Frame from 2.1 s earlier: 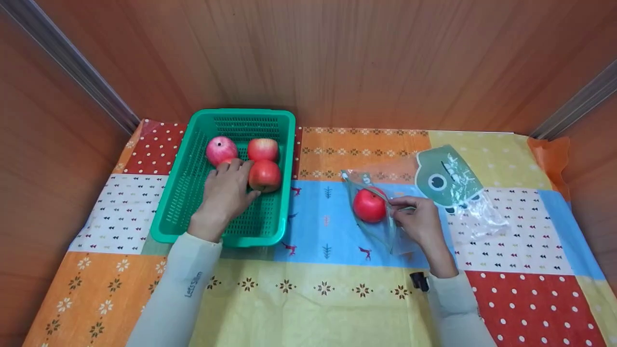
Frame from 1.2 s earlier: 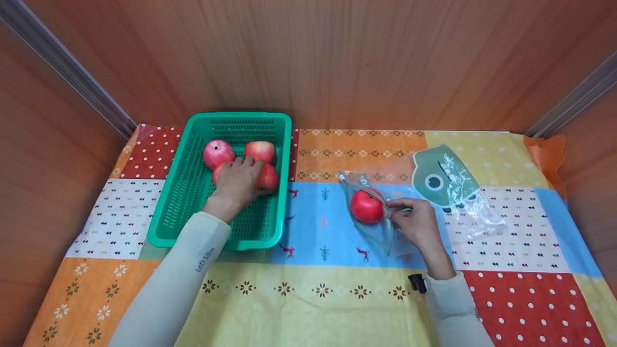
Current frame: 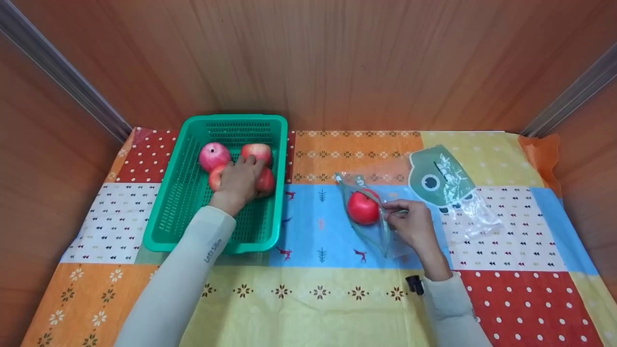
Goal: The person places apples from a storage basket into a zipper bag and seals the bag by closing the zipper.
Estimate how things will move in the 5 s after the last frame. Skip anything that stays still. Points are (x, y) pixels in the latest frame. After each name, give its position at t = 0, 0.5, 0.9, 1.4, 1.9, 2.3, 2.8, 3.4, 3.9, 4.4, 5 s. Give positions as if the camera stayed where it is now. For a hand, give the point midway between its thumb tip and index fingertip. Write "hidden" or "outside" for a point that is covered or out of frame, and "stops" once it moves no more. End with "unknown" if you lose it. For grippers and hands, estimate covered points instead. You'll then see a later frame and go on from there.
red apple: (260, 180) (260, 181) (258, 182) (252, 181) (248, 181) (246, 179) (256, 179) (275, 185) (292, 193) (306, 203) (323, 219)
left hand: (256, 177) (255, 179) (252, 180) (246, 178) (239, 180) (237, 180) (247, 180) (269, 187) (284, 196) (299, 205) (317, 219)

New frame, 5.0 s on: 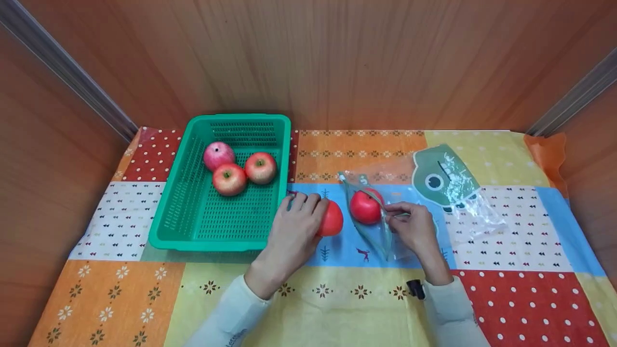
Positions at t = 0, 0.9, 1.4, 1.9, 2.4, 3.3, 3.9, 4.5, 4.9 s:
red apple: (326, 218) (344, 227) (352, 224) (357, 220) (361, 217) (365, 213) (367, 213) (372, 213) (372, 215)
red apple: (366, 206) (366, 206) (366, 206) (371, 200) (376, 196) (382, 190) (387, 186) stops
left hand: (319, 219) (338, 229) (347, 225) (350, 221) (355, 217) (362, 211) (368, 209) (374, 208) (375, 218)

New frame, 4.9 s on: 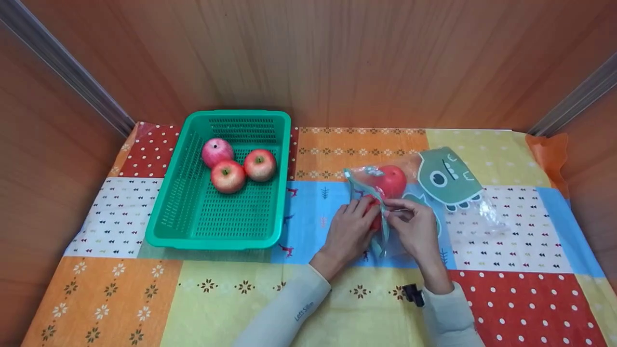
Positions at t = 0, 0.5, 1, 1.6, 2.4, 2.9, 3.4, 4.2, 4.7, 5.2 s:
left hand: (375, 217) (376, 217) (369, 217) (351, 203) (301, 181) (274, 178) (245, 176) (222, 176) stops

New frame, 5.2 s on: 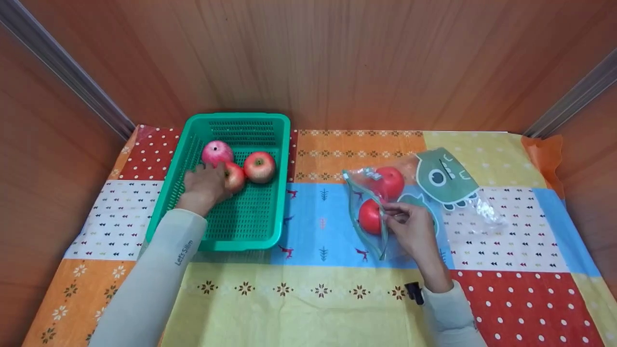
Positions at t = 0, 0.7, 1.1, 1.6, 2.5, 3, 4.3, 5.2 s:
red and yellow apple: (228, 178) (229, 178) (231, 182) (230, 184) (234, 182) (239, 180) (272, 187) (310, 206)
left hand: (223, 180) (225, 176) (230, 178) (229, 179) (228, 180) (236, 181) (270, 188) (309, 208)

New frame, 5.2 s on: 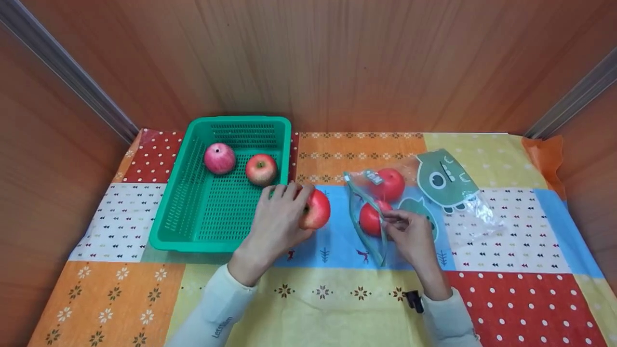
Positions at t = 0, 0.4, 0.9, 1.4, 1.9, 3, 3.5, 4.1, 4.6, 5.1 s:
red and yellow apple: (310, 208) (324, 219) (332, 226) (340, 227) (348, 228) (365, 226) (368, 225) (372, 225) stops
left hand: (310, 210) (323, 220) (330, 227) (340, 227) (349, 226) (367, 225) (370, 223) (373, 216) stops

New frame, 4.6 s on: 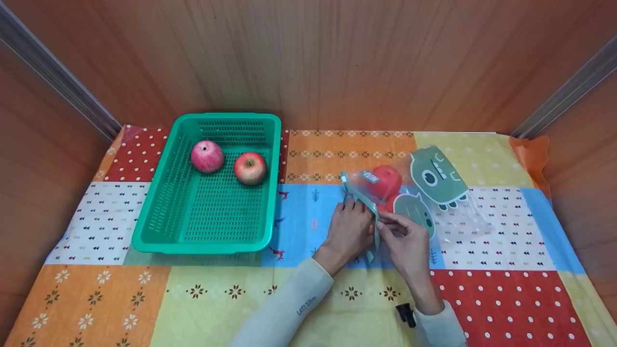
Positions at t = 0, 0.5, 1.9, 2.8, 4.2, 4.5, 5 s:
left hand: (367, 216) (367, 219) (338, 216) (296, 200) (240, 182) (235, 177) (231, 166)

